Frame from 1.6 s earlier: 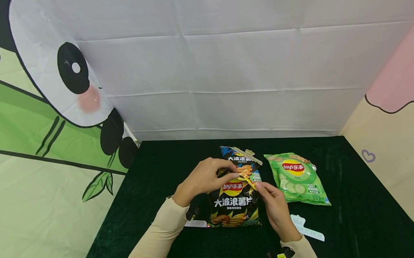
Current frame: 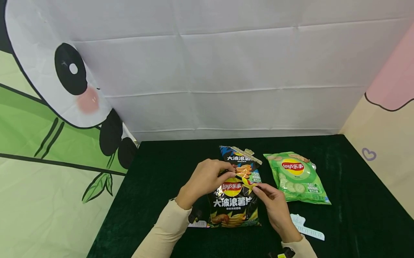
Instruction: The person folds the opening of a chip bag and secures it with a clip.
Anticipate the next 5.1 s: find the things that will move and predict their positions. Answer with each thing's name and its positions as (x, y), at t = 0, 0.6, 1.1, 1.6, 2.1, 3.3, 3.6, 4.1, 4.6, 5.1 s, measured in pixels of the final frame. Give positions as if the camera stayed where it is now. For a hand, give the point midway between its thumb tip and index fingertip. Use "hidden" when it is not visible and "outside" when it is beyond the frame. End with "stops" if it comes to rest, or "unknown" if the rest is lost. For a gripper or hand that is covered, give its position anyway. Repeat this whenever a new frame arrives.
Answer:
purple bag clip: (193, 224) (193, 224) (193, 224) (185, 213) (186, 164) (238, 174) (241, 178) (243, 179) (238, 177) (235, 176)
left hand: (229, 173) (214, 163) (181, 207) (179, 208) (177, 166) (233, 170) (239, 174) (240, 175) (238, 161) (193, 169)

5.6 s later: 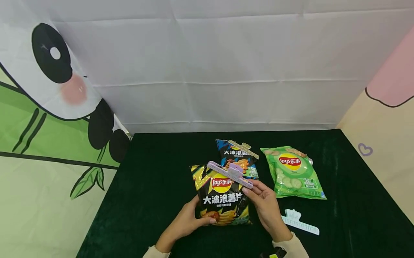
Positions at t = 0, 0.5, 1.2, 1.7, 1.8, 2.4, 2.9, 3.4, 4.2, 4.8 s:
black and yellow chip bag: (223, 197) (222, 197) (201, 174) (183, 166) (182, 165) (177, 172) stops
purple bag clip: (231, 174) (231, 174) (209, 147) (190, 141) (188, 142) (184, 152) stops
left hand: (207, 203) (207, 202) (183, 184) (165, 173) (163, 173) (158, 174) (157, 170) (190, 148) (269, 174) (274, 184)
right hand: (238, 183) (230, 199) (216, 186) (197, 178) (194, 177) (186, 177) (191, 175) (245, 161) (310, 172) (306, 177)

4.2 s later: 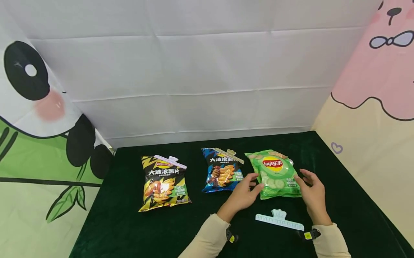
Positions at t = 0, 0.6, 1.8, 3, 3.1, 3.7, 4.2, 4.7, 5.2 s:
green chip bag: (276, 173) (275, 173) (271, 164) (206, 188) (206, 193) (211, 204) stops
left hand: (254, 176) (260, 185) (253, 181) (191, 205) (189, 207) (191, 213) (176, 174) (209, 172) (207, 173)
right hand: (292, 172) (288, 177) (285, 174) (223, 201) (221, 205) (224, 199) stops

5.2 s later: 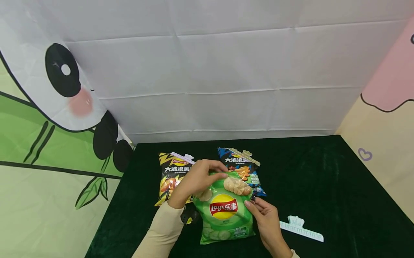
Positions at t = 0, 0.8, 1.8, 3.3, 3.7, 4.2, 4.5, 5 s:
light blue bag clip: (297, 228) (297, 228) (297, 228) (297, 228) (297, 228) (296, 226) (294, 228) (289, 211)
right hand: (239, 198) (241, 198) (243, 197) (268, 198) (287, 213) (291, 222) (289, 220) (283, 207)

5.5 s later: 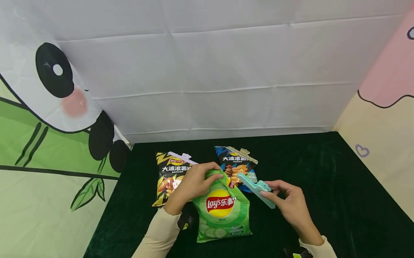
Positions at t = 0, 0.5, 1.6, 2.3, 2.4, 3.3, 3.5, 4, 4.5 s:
green chip bag: (221, 204) (219, 204) (217, 206) (218, 208) (218, 208) (219, 208) (219, 207) (225, 196) (253, 170)
light blue bag clip: (257, 190) (239, 186) (231, 188) (231, 188) (231, 188) (232, 188) (233, 189) (239, 178) (267, 152)
left hand: (217, 174) (214, 171) (208, 165) (194, 179) (198, 194) (204, 218) (204, 218) (209, 207) (233, 183)
right hand: (256, 187) (240, 183) (232, 183) (231, 182) (231, 182) (231, 202) (229, 212) (237, 210) (265, 187)

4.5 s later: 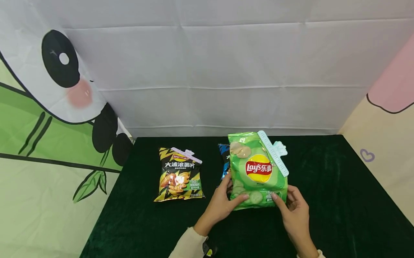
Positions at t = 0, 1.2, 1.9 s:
green chip bag: (258, 170) (294, 163) (294, 172)
light blue bag clip: (275, 152) (303, 148) (301, 158)
left hand: (237, 182) (272, 165) (275, 175)
right hand: (270, 187) (308, 171) (307, 179)

